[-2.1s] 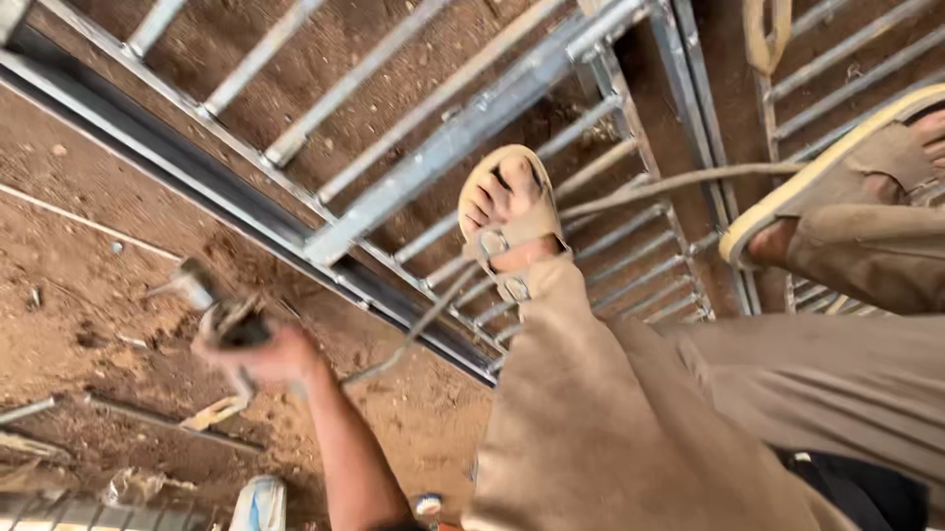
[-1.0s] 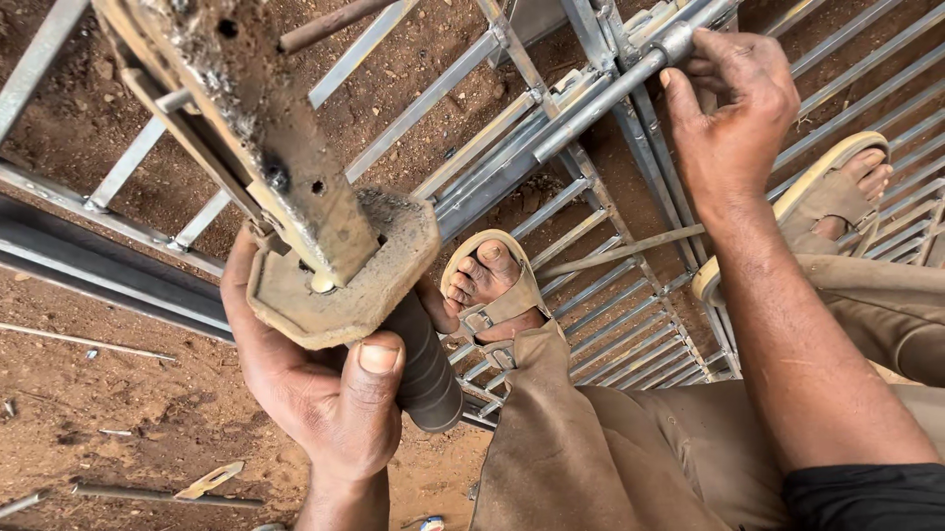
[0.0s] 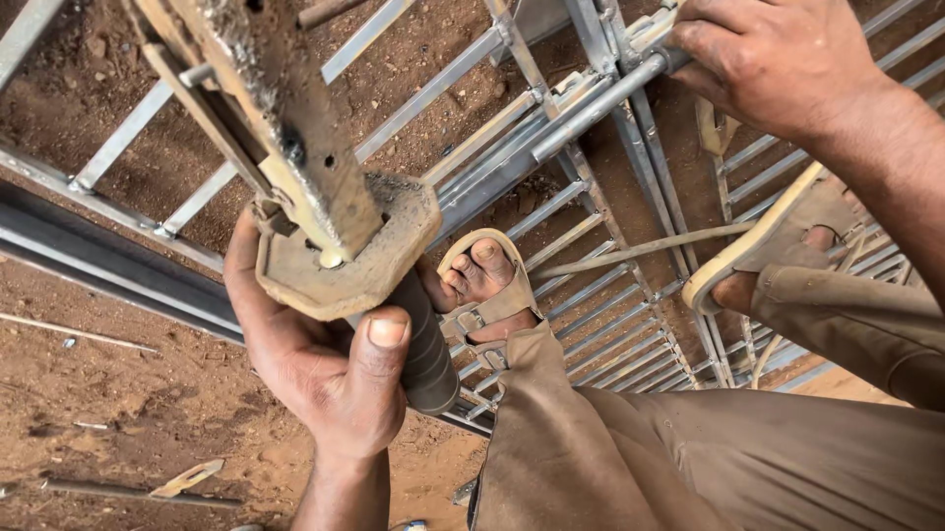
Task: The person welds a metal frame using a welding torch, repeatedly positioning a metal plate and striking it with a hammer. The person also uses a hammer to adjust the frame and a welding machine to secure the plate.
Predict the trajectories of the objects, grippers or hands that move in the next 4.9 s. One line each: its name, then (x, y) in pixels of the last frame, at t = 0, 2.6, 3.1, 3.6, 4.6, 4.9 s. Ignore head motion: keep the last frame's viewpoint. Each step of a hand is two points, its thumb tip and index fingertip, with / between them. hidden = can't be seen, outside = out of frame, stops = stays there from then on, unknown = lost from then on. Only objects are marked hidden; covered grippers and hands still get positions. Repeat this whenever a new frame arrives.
welding electrode holder: (347, 243) (494, 206) (502, 201) (515, 200) (518, 201) (524, 196)
short steel sleeve: (673, 53) hidden hidden hidden (656, 85) (659, 84)
left hand: (384, 313)/(258, 219) (519, 229)/(427, 130) (522, 226)/(434, 132) (538, 223)/(453, 128) (540, 222)/(456, 124) (546, 218)/(461, 123)
right hand: (677, 83)/(681, 36) (663, 106)/(677, 98) (655, 117)/(678, 103) (662, 116)/(684, 96) (663, 114)/(672, 102) (665, 112)/(669, 104)

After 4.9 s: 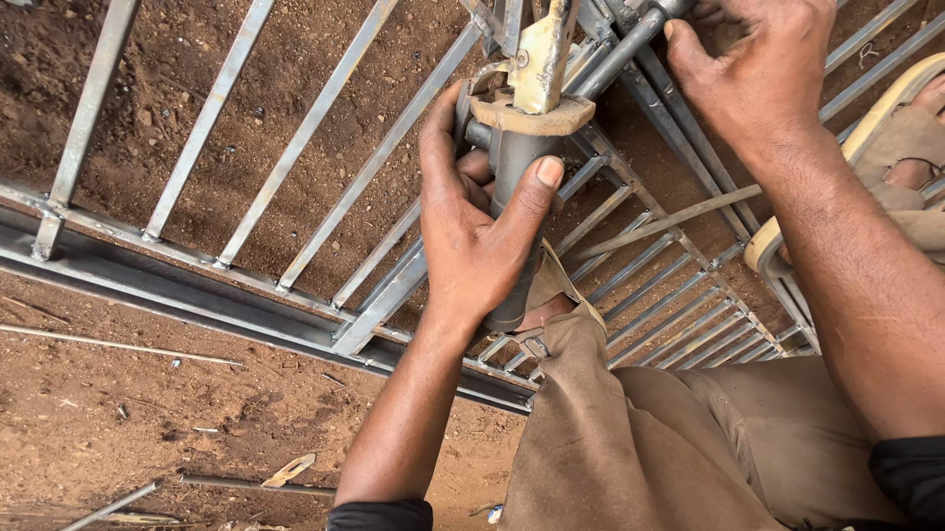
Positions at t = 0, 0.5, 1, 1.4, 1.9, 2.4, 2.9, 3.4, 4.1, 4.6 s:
welding electrode holder: (526, 148) (524, 148) (489, 103) (503, 75) (507, 76) (515, 68) (522, 63) (510, 43) (501, 29) (506, 26)
short steel sleeve: (673, 6) (673, 6) outside outside outside outside outside outside outside hidden
left hand: (549, 166)/(455, 85) (549, 166)/(456, 86) (513, 98)/(430, 19) (522, 88)/(446, 7) (520, 88)/(442, 2) (527, 91)/(451, 7) (534, 85)/(462, 3) (529, 73)/(471, 2) (522, 35)/outside (524, 35)/outside
right hand: (686, 36)/(687, 25) (687, 29)/(686, 18) outside outside outside/(707, 5) outside/(708, 1) outside/(701, 5) outside stops

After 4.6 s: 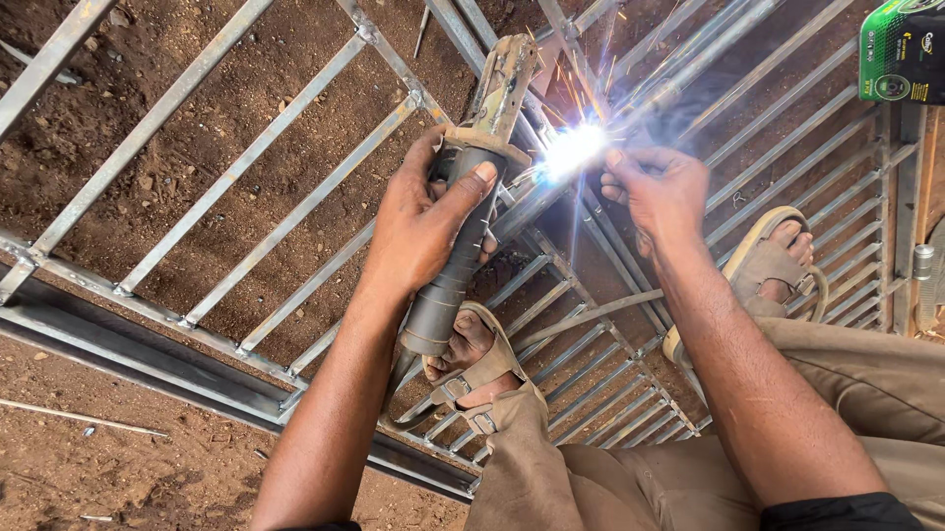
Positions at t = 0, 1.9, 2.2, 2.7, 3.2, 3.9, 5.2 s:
welding electrode holder: (475, 184) (149, 486) (176, 513) hidden hidden hidden hidden
sliding bolt rod with hasp plate: (642, 111) (642, 111) (642, 111) (642, 111) (642, 111) (623, 114) (620, 120)
short steel sleeve: (664, 91) (664, 91) (664, 91) (664, 91) (660, 79) (682, 49) outside
left hand: (485, 175)/(455, 128) (132, 463)/(64, 493) (411, 343)/(395, 318) (662, 281)/(624, 257) (655, 177)/(605, 175) (652, 159)/(634, 159) (651, 169)/(642, 168)
right hand: (611, 154)/(613, 155) (672, 203)/(679, 184) (800, 112)/(800, 80) (704, 76)/(703, 19) (677, 100)/(663, 54) (679, 70)/(683, 37) outside

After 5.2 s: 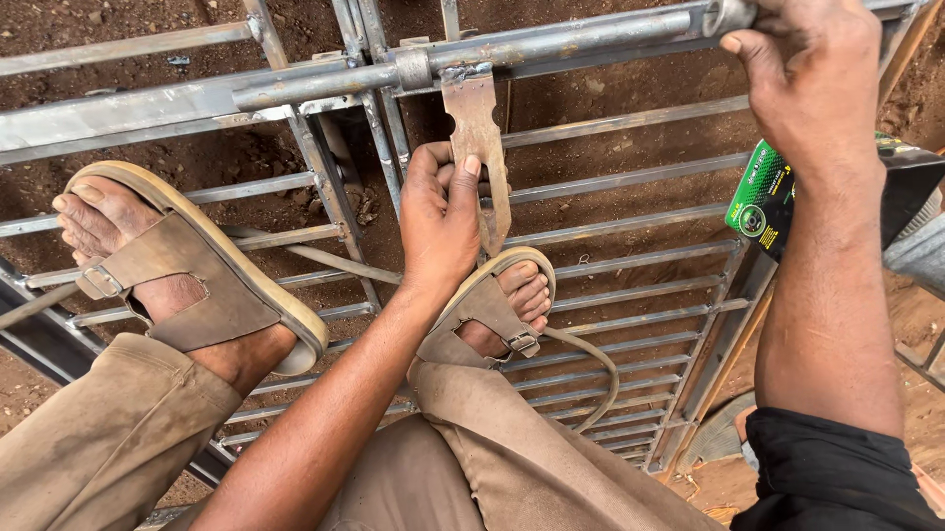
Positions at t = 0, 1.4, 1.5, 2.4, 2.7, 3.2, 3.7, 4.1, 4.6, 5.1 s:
sliding bolt rod with hasp plate: (470, 81) (541, 67) (548, 66) (581, 69) (584, 69) (609, 59) (612, 67) (610, 64) (616, 58) (610, 62)
short steel sleeve: (728, 15) (695, 20) (695, 19) (639, 36) (632, 37) (658, 28) (663, 45) (661, 34) (672, 25) (664, 31)
left hand: (475, 161)/(471, 157) (541, 146)/(536, 132) (549, 145)/(539, 133) (578, 145)/(568, 135) (579, 140)/(563, 134) (602, 127)/(586, 116) (589, 133)/(585, 121) (588, 130)/(579, 113) (595, 128)/(586, 114) (587, 132)/(579, 116)
right hand: (732, 44)/(743, 9) (698, 64)/(704, 21) (696, 67)/(702, 25) (654, 78)/(656, 36) (642, 76)/(651, 33) (662, 81)/(670, 39) (685, 77)/(694, 41) (686, 72)/(692, 39) (688, 61)/(691, 30) (677, 69)/(686, 29)

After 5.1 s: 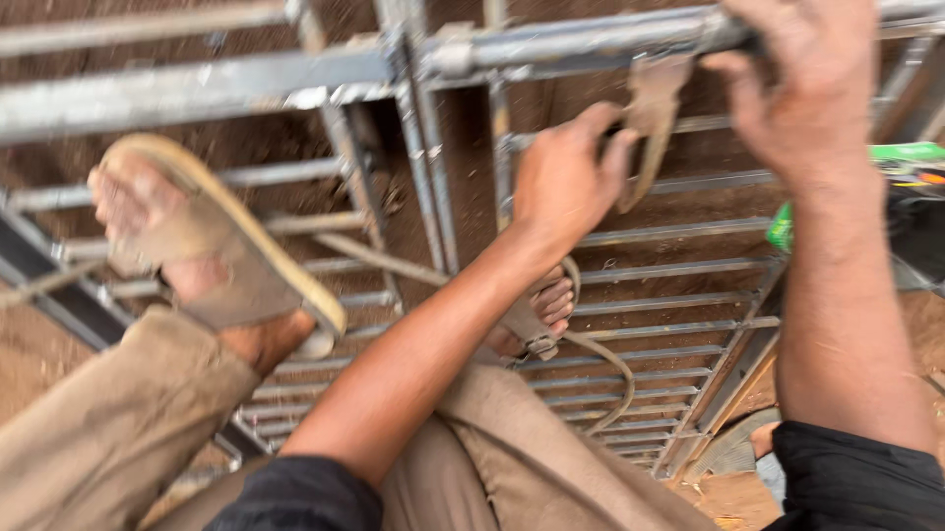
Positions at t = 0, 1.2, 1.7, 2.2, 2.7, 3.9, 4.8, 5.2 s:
short steel sleeve: (723, 30) (698, 45) (715, 22) (699, 46) hidden (679, 68) stops
left hand: (629, 133)/(621, 116) (434, 220)/(459, 195) outside outside outside outside outside outside
right hand: (733, 71)/(749, 29) (706, 82)/(725, 34) (697, 53)/outside (690, 84)/(718, 18) (725, 109)/(730, 108) (689, 86)/(694, 92) stops

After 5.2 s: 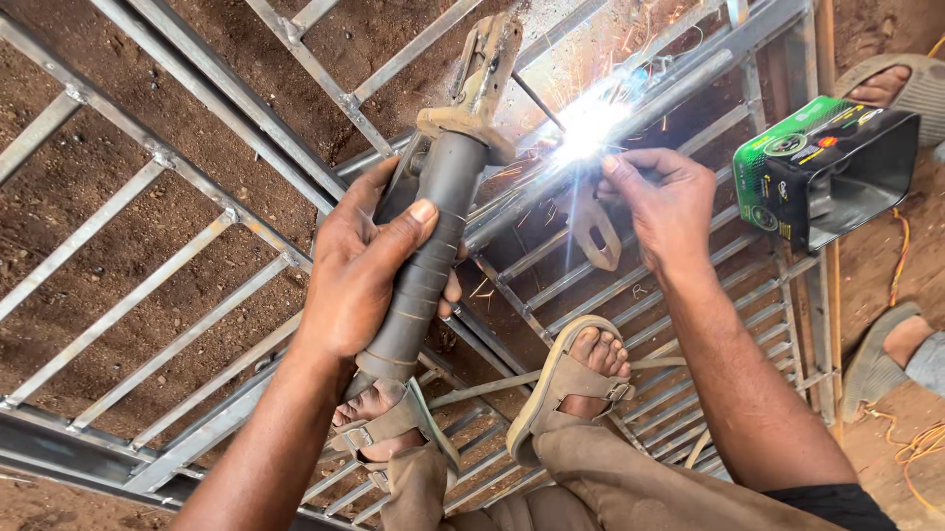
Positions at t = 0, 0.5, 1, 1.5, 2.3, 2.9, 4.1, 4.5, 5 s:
welding electrode holder: (447, 184) (442, 180) (413, 168) (149, 295) hidden hidden hidden hidden outside
sliding bolt rod with hasp plate: (583, 177) (583, 177) (583, 177) (583, 177) (583, 177) (583, 177) (583, 177) (583, 177) (556, 181)
short steel sleeve: (593, 154) (593, 153) (592, 152) (588, 146) (570, 118) (589, 165) stops
short steel sleeve: hidden hidden hidden hidden hidden hidden hidden (551, 356) (343, 340)
left hand: (425, 214)/(397, 158) (423, 197)/(411, 156) (393, 212)/(378, 149) (152, 413)/(128, 304) (311, 233)/(268, 228) (281, 316)/(237, 314) (356, 333)/(330, 297) (523, 377)/(525, 327) (367, 340)/(333, 322)
right hand: (609, 163)/(613, 160) (609, 160)/(615, 157) (609, 161)/(611, 157) (604, 154)/(608, 150) (581, 110)/(576, 114) (607, 173)/(611, 162) (769, 203)/(778, 180) (625, 352)/(621, 320) (559, 246)/(593, 203)

